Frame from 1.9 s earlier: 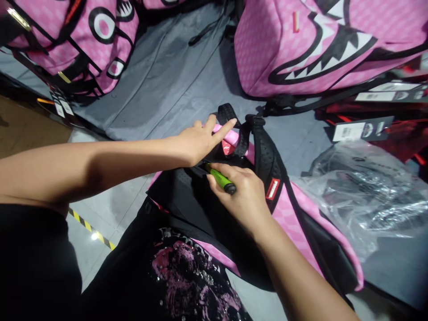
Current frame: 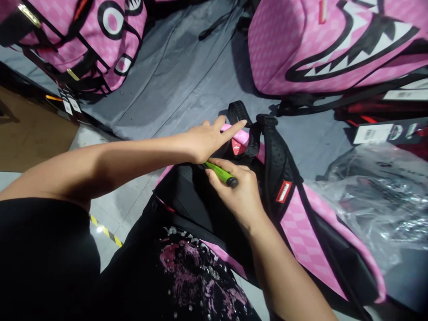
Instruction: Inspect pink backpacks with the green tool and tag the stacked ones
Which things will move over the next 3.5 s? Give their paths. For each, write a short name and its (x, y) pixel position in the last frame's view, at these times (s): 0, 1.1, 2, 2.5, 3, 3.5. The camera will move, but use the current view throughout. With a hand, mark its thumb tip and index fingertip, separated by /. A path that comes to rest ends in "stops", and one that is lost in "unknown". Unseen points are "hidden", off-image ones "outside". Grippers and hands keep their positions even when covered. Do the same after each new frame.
pink shark backpack with black back: (261, 223) (245, 215) (268, 230) (260, 230) (259, 244) (267, 248)
green tool with black ends: (220, 173) (426, 190) hidden hidden hidden (421, 269)
clear plastic bag: (378, 201) outside hidden hidden outside hidden
left hand: (203, 154)/(243, 123) (206, 149)/(240, 121) (209, 150)/(244, 122) (201, 150)/(240, 122) (200, 152)/(242, 125) (253, 189)/(252, 175)
right hand: (210, 172)/(208, 163) (427, 200)/outside unknown

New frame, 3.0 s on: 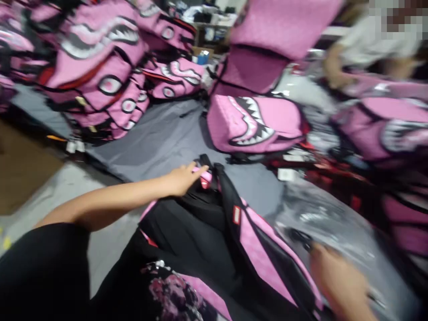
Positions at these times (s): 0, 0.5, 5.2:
pink shark backpack with black back: (224, 254) (217, 244) (275, 103)
pink shark backpack with black back: (97, 49) (97, 49) (189, 229)
green tool with black ends: hidden (281, 238) (183, 208)
left hand: (181, 183)/(206, 168) (209, 202)/(210, 195) (141, 225)/(147, 227)
right hand: (304, 240)/(296, 248) (271, 228)/(263, 222) (174, 207)/(175, 185)

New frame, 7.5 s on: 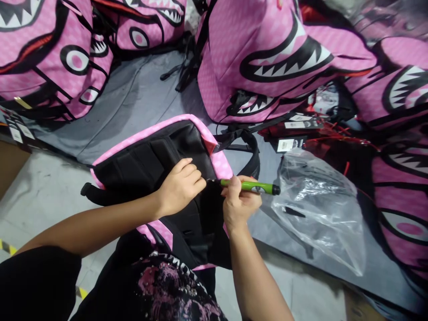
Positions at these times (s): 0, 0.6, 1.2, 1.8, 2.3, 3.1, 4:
pink shark backpack with black back: (171, 187) (169, 184) (168, 180) (174, 177) (177, 172) (177, 170) (177, 174)
green tool with black ends: (249, 186) (240, 183) (238, 170) (234, 159) (229, 157) (227, 156) (236, 152)
left hand: (201, 181)/(199, 184) (199, 181)/(199, 184) (200, 179)/(200, 182) (203, 176)/(200, 179) (203, 176)/(201, 177) stops
right hand: (232, 176)/(222, 190) (223, 175)/(221, 184) (220, 167)/(222, 175) (213, 164)/(223, 174) (212, 163)/(223, 171) (211, 162)/(221, 169) (215, 160)/(223, 171)

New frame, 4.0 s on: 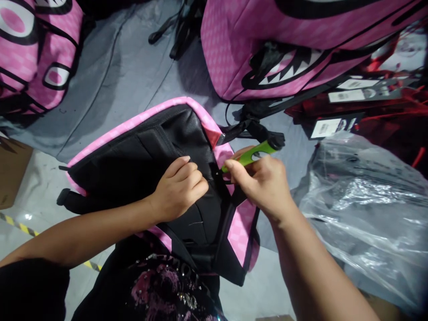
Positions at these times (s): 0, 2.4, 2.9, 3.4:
pink shark backpack with black back: (167, 183) (108, 246) (152, 251) (197, 257)
green tool with black ends: (253, 153) hidden hidden (227, 280)
left hand: (199, 183)/(202, 185) (139, 230)/(144, 182) unknown

